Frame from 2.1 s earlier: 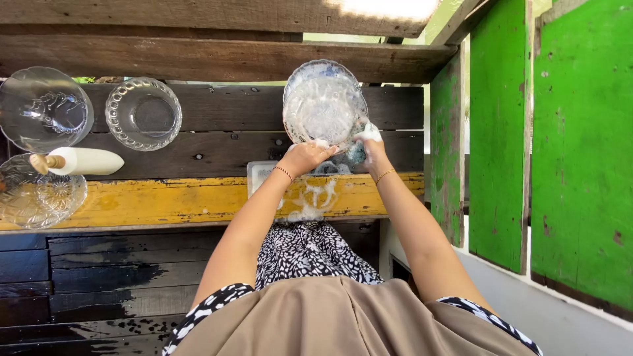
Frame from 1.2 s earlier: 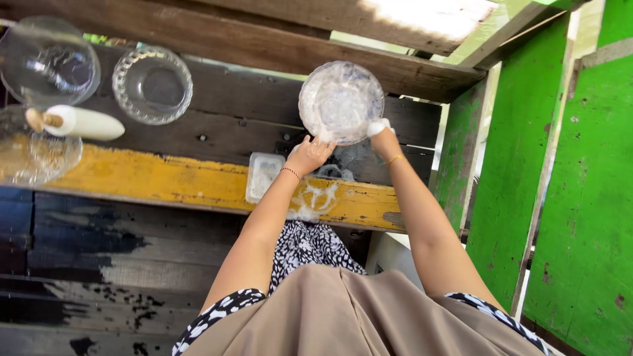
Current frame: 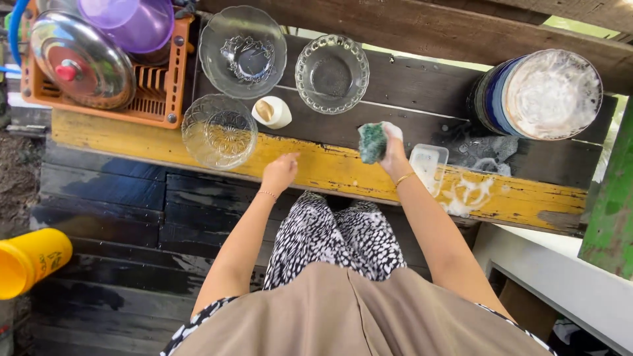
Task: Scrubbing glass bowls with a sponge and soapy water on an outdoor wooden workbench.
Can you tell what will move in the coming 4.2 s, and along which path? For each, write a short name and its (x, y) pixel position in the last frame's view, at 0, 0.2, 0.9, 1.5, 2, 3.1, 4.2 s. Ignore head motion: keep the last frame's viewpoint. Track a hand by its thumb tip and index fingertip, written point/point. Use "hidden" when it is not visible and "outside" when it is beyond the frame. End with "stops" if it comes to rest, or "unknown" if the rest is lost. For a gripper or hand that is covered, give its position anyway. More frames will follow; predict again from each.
green soapy sponge: (372, 142) (364, 127) (365, 113) (386, 146) (417, 186) (439, 196) (383, 191)
glass bowl with beaded rim: (331, 74) (331, 74) (335, 88) (358, 128) (390, 164) (394, 167) (391, 170)
left hand: (294, 164)/(298, 155) (313, 134)/(309, 118) (307, 106)/(301, 95) (333, 151)/(327, 139) (362, 183)/(354, 168) (370, 189)/(361, 175) (368, 187)/(362, 160)
right hand: (383, 120)/(377, 119) (368, 112)/(365, 102) (363, 94)/(368, 102) (387, 136)/(393, 143) (416, 179)/(420, 177) (445, 197)/(448, 189) (389, 208)/(374, 186)

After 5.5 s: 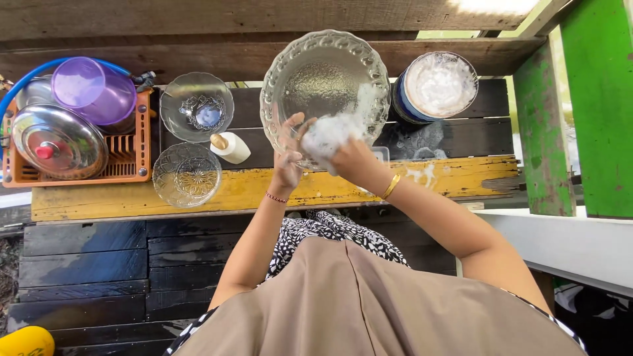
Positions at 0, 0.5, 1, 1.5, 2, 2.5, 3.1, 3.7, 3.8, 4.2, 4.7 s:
green soapy sponge: (330, 137) (345, 142) (353, 136) (340, 129) (335, 123) (319, 132) (334, 134) (346, 112) (341, 111) (303, 129) (329, 95)
glass bowl with beaded rim: (324, 97) (334, 97) (329, 98) (313, 93) (316, 94) (314, 91) (312, 97) (314, 102) (315, 100) (315, 106) (311, 111)
left hand: (301, 156)/(298, 111) (314, 161)/(286, 106) (301, 156)/(279, 94) (287, 154)/(267, 93) (288, 151)/(274, 92) (289, 153)/(296, 105) (286, 157)/(283, 109) (290, 160)/(283, 114) (291, 156)/(283, 110) (292, 165)/(281, 119) (288, 166)/(273, 119)
right hand: (339, 155)/(339, 160) (358, 134)/(347, 136) (350, 133)/(339, 133) (343, 128)/(326, 124) (340, 148)/(327, 135) (336, 152)/(333, 148) (344, 136)/(340, 140) (354, 127)/(344, 117) (350, 154)/(330, 127) (314, 147)/(291, 141) (327, 106)/(319, 93)

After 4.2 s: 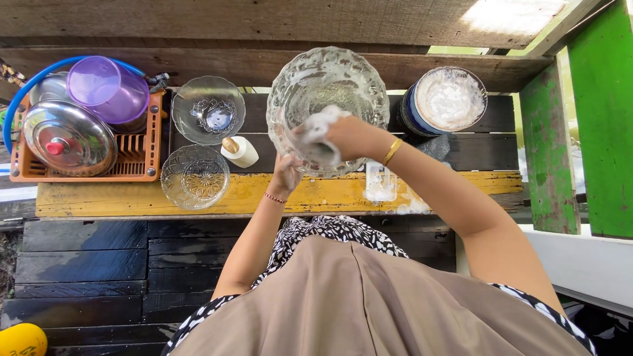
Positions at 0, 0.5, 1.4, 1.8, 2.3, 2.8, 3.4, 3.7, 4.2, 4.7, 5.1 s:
green soapy sponge: (316, 133) (341, 100) (315, 147) (333, 138) (333, 132) (344, 127) (355, 154) (365, 146) (360, 150) (367, 146) (364, 123)
glass bowl with beaded rim: (327, 111) (324, 116) (324, 133) (327, 135) (331, 136) (332, 141) (342, 141) stops
left hand: (302, 167)/(293, 122) (299, 168)/(286, 121) (299, 178)/(296, 136) (300, 179)/(295, 135) (301, 178)/(298, 136) (301, 183)/(296, 138) (307, 181)/(304, 137) (308, 179)/(304, 137) (311, 178)/(303, 133) (309, 180)/(305, 137) (310, 182)/(308, 141)
right hand: (326, 150)/(304, 144) (338, 111)/(331, 98) (315, 152)/(313, 151) (329, 146)/(330, 148) (326, 140)/(327, 144) (354, 140)/(348, 137) (353, 164)/(352, 160) (365, 158)/(365, 156) (364, 167)/(365, 159) (361, 169)/(367, 158) (370, 130)/(371, 134)

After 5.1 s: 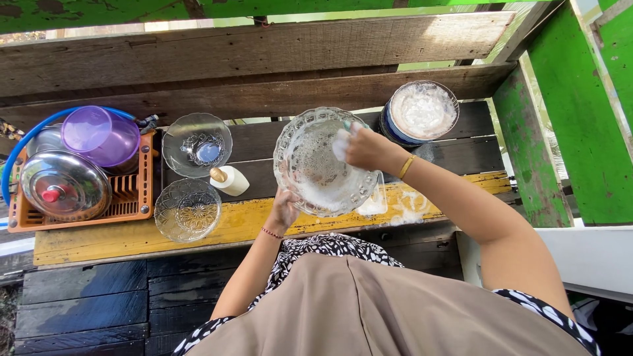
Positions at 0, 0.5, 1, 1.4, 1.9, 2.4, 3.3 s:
green soapy sponge: (344, 140) (317, 114) (292, 133) (298, 177) (319, 183) (359, 155) (312, 143)
left hand: (300, 202)/(295, 163) (295, 201)/(289, 163) (297, 199)/(292, 159) (296, 198)/(289, 164) (280, 174)/(297, 156) (291, 158)/(299, 155) (306, 175)/(306, 177)
right hand: (351, 146)/(352, 150) (334, 123)/(323, 125) (296, 139)/(289, 133) (299, 184)/(280, 176) (326, 196)/(315, 188) (342, 147)/(337, 138) (303, 174)/(304, 159)

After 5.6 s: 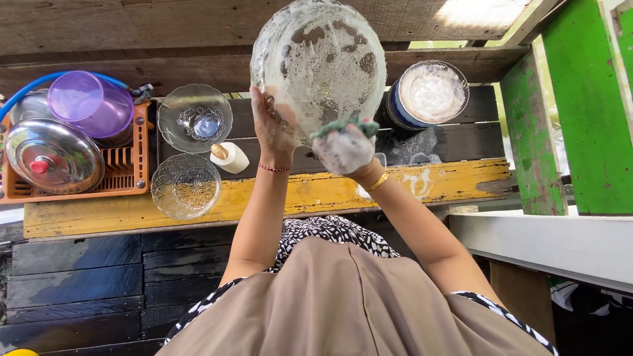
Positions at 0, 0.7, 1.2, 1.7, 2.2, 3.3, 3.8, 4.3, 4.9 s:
green soapy sponge: (343, 138) (279, 103) (336, 117) (330, 98) (331, 104) (368, 91) (341, 158) (359, 166) (374, 150)
glass bowl with beaded rim: (318, 73) (327, 96) (318, 97) (314, 95) (304, 97) (294, 104) (316, 103) (336, 145) (348, 130)
left hand: (251, 82)/(275, 74) (266, 104)/(286, 103) (253, 104)/(277, 94) (252, 106)/(270, 93) (242, 108)/(262, 94) (221, 116)/(242, 97) (311, 138)/(303, 129) (335, 177)/(335, 174) (341, 157)/(340, 158)
right hand: (318, 150)/(322, 132) (274, 120)/(284, 127) (318, 117)/(303, 134) (312, 122)/(305, 108) (314, 136)/(309, 111) (356, 85)/(347, 84) (350, 120)/(339, 124) (375, 125)/(354, 141) (362, 146)/(368, 148)

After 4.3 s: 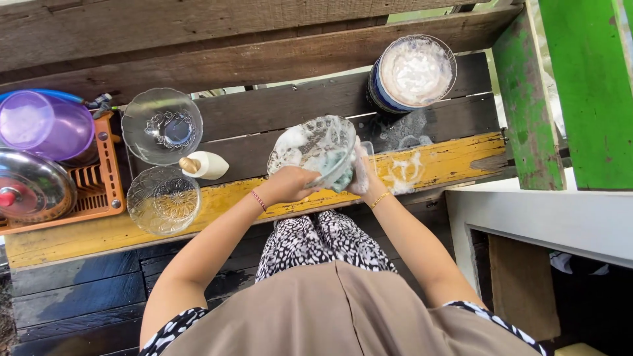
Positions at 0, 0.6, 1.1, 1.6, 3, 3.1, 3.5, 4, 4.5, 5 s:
green soapy sponge: (340, 173) (361, 144) (365, 142) (364, 146) (217, 127) (217, 129) (213, 138) (223, 139) (259, 132) (321, 146)
glass bowl with beaded rim: (313, 152) (330, 127) (337, 122) (338, 128) (342, 110) stops
large floral glass bowl: (161, 126) (161, 126) (161, 126) (161, 126) (161, 126) (150, 129) (159, 132) (167, 131) (199, 108) (264, 130)
left hand: (315, 187)/(316, 184) (326, 156)/(325, 158) (329, 150)/(329, 150) (326, 153)/(328, 153) (138, 156)/(116, 145) (139, 154)/(120, 143) (150, 158)/(142, 144) (151, 152)/(145, 135) (169, 132)/(168, 99) (249, 170)/(235, 139)
right hand: (353, 128)/(334, 145) (348, 142)/(355, 143) (349, 131)/(360, 131) (350, 134)/(361, 135) (194, 121)/(210, 124) (194, 127)/(210, 126) (199, 138)/(209, 130) (211, 139)/(215, 127) (256, 130)/(256, 112) (307, 146)/(312, 131)

